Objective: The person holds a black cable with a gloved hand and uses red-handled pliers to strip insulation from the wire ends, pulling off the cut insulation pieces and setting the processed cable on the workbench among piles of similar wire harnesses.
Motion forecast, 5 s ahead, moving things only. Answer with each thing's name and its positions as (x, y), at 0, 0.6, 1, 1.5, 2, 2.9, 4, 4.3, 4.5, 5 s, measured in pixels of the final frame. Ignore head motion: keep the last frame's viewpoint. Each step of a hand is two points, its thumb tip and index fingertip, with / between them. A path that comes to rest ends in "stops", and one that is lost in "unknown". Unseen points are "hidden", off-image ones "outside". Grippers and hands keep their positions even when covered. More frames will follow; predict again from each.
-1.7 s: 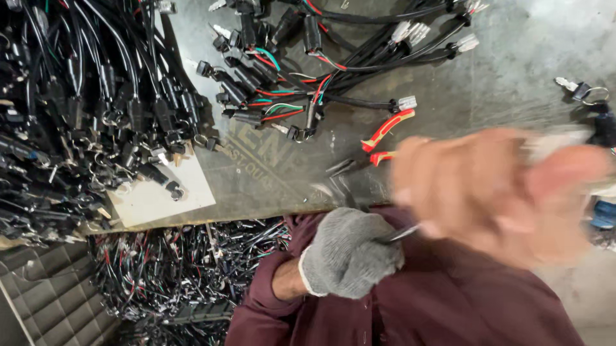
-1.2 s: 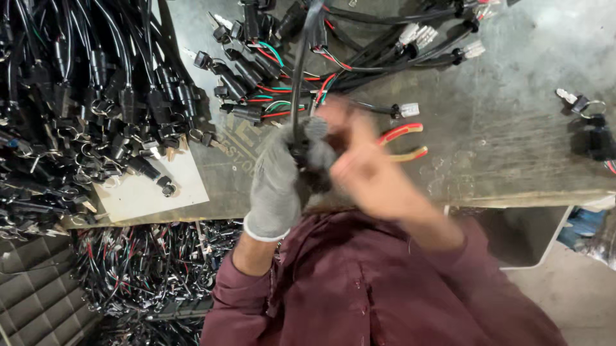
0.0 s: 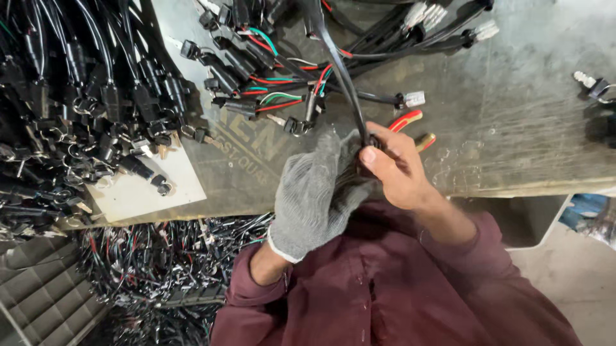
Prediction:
red and yellow pliers: (402, 130) (402, 130) (402, 130) (437, 121) (367, 155) (365, 169) (367, 136) (378, 140) stops
black key-switch wire harness: (354, 106) (301, 218) (303, 94) (354, 102) (368, 126) (367, 117) (76, 99) hidden hidden hidden
black key-switch wire harness: (375, 58) (375, 58) (375, 58) (375, 58) (375, 58) (375, 58) (375, 58) (358, 35) (368, 91) (359, 132)
left hand: (352, 191)/(332, 154) (350, 239)/(361, 217) (323, 160)/(321, 127) (332, 167)/(340, 146) (344, 194)/(313, 136) (325, 189)/(316, 153) (163, 141)/(90, 107) (298, 115)/(256, 63) (354, 129)/(336, 76) (336, 155)/(326, 100)
right hand: (363, 158)/(350, 149) (362, 232)/(334, 215) (345, 178)/(351, 131) (396, 146)/(405, 134) (344, 148)/(368, 136) (351, 184)/(367, 159) (343, 148)/(364, 97) (376, 53)/(359, 44) (403, 98)/(379, 87) (389, 135)/(374, 129)

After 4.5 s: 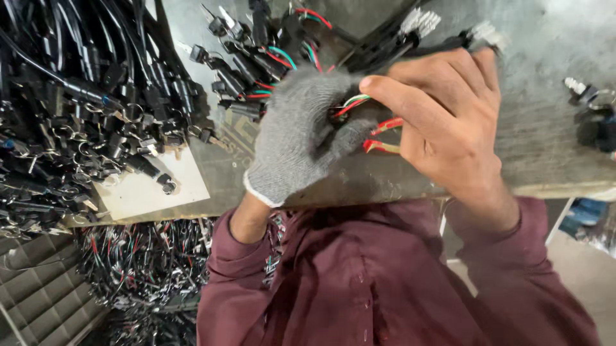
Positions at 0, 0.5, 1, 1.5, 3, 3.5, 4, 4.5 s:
black key-switch wire harness: (368, 94) (359, 134) (342, 167) (306, 156) (280, 184) (298, 118) (290, 154) (304, 127)
left hand: (355, 131)/(338, 80) (337, 156)/(328, 103) (346, 159)/(354, 143) (299, 192)/(313, 183) (337, 178)/(309, 149) (335, 184)/(328, 158) (356, 194)/(358, 154) (350, 186)/(352, 170)
right hand: (402, 102)/(378, 90) (388, 137)/(373, 131) (415, 175)/(377, 191) (332, 189)/(343, 172) (355, 172)/(337, 146) (357, 163)/(350, 136) (352, 179)/(335, 163) (354, 190)/(346, 153)

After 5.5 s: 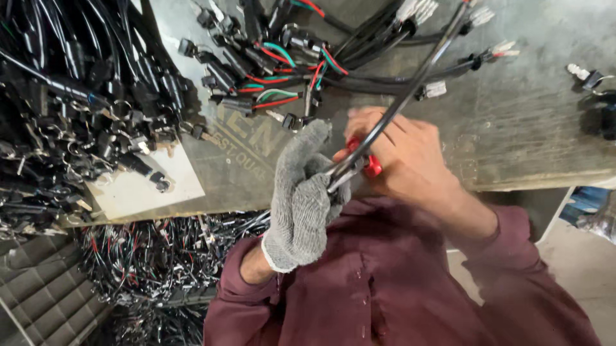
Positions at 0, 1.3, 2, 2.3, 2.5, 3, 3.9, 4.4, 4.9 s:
red and yellow pliers: (362, 160) (362, 167) (356, 153) (369, 130) stops
black key-switch wire harness: (380, 125) (379, 110) (389, 112) hidden hidden hidden hidden hidden hidden
black key-switch wire harness: (383, 81) (383, 81) (383, 81) (383, 81) (355, 59) (386, 114) (268, 210) (395, 230) (322, 153)
left hand: (326, 189)/(323, 165) (342, 182)/(326, 136) (324, 168)/(308, 133) (203, 127)/(126, 116) (286, 137)/(243, 99) (368, 191)/(366, 154) (281, 217)/(304, 192) (409, 230)/(399, 194) (320, 173)/(335, 168)
right hand: (351, 153)/(359, 140) (349, 176)/(364, 150) (346, 154)/(365, 132) (348, 107)/(361, 70) (365, 69)/(359, 59) (387, 128)/(399, 115) (330, 207)/(339, 197) (522, 209)/(450, 243) (354, 159)/(341, 115)

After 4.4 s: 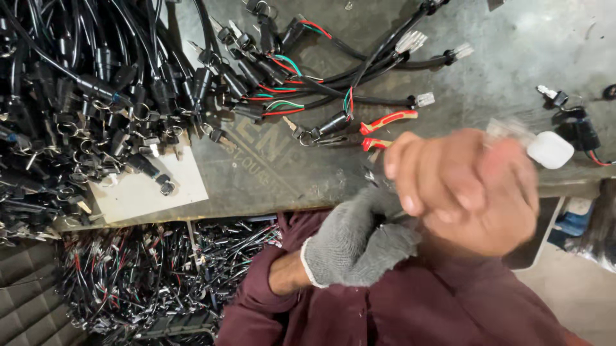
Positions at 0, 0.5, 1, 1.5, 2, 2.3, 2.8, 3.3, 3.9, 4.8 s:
red and yellow pliers: (369, 136) (369, 136) (369, 136) (369, 136) (369, 136) (369, 136) (369, 136) (380, 139) (374, 171) (371, 175)
black key-switch wire harness: (397, 217) (328, 153) (273, 193) (263, 180) (285, 147) (281, 181) (312, 121) (353, 104) (395, 123) (372, 114)
left hand: (406, 234)/(396, 199) (322, 177)/(336, 174) (331, 191)/(312, 166) (331, 198)/(319, 156) (345, 192)/(345, 167) (345, 217)/(348, 193) (351, 182)/(356, 155) (339, 171)/(346, 152) (331, 186)/(337, 166) (332, 188)/(328, 150)
right hand: (510, 186)/(447, 230) (354, 165)/(342, 127) (354, 181)/(348, 160) (346, 189)/(339, 165) (344, 190)/(338, 188) (346, 208)/(317, 194) (359, 179)/(362, 151) (375, 159)/(390, 129) (350, 173)/(365, 160) (362, 186)/(373, 169)

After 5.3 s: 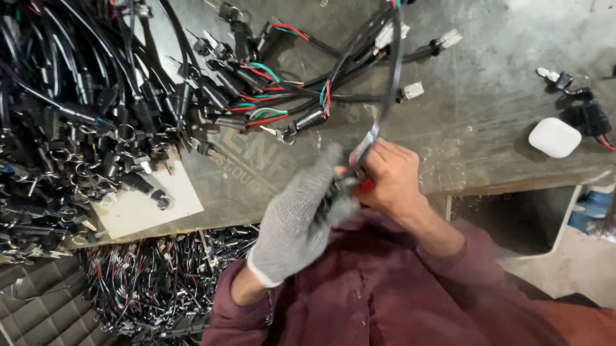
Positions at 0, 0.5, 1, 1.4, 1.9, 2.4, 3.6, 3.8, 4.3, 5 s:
red and yellow pliers: (362, 179) (359, 156) (376, 132) stops
black key-switch wire harness: (382, 115) (316, 170) hidden hidden hidden hidden hidden hidden hidden hidden
black key-switch wire harness: (341, 60) (341, 60) (342, 55) (367, 123) (364, 150) (267, 179) (267, 140) (262, 154) (261, 192) (267, 150)
left hand: (350, 207)/(335, 151) (314, 191)/(306, 159) (323, 137)/(296, 88) (349, 189)/(342, 160) (295, 191)/(293, 175) (259, 189)/(274, 173) (313, 162)/(317, 146) (311, 156)/(314, 143) (342, 185)/(329, 150) (330, 180)/(328, 164)
right hand: (346, 182)/(352, 158) (346, 167)/(361, 141) (334, 81)/(323, 70) (380, 115)/(364, 101) (349, 211)/(333, 219) (307, 206)/(323, 197) (327, 183)/(353, 130) (356, 169)/(357, 146) (356, 171)/(350, 151) (349, 177)/(342, 161)

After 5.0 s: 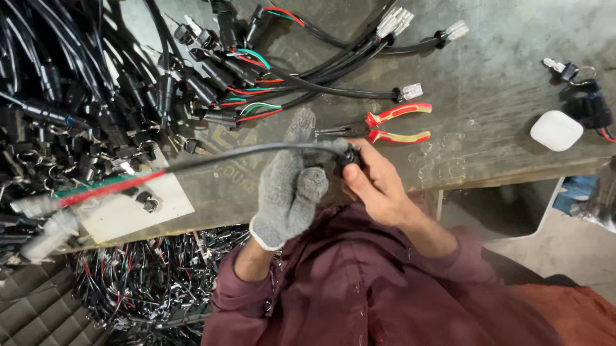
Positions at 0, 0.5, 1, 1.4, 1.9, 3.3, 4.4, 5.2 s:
red and yellow pliers: (375, 128) (375, 128) (375, 128) (375, 128) (421, 143) (371, 172) (364, 166) (362, 121)
black key-switch wire harness: (260, 148) (270, 179) (266, 190) (304, 90) (362, 100) (418, 121) (406, 117) hidden
black key-switch wire harness: (318, 87) (318, 87) (318, 87) (318, 87) (318, 87) (318, 87) (318, 87) (310, 146)
left hand: (326, 175)/(324, 158) (337, 190)/(339, 154) (339, 193)/(339, 182) (331, 167)/(322, 126) (346, 182)/(344, 158) (335, 186)/(324, 151) (334, 183)/(318, 139) (306, 163)/(293, 136)
right hand: (345, 171)/(337, 154) (336, 179)/(325, 174) (346, 195)/(333, 187) (347, 194)/(366, 145) (368, 166)/(372, 148) (362, 178)/(374, 160) (357, 166)/(359, 147) (348, 128)/(335, 127)

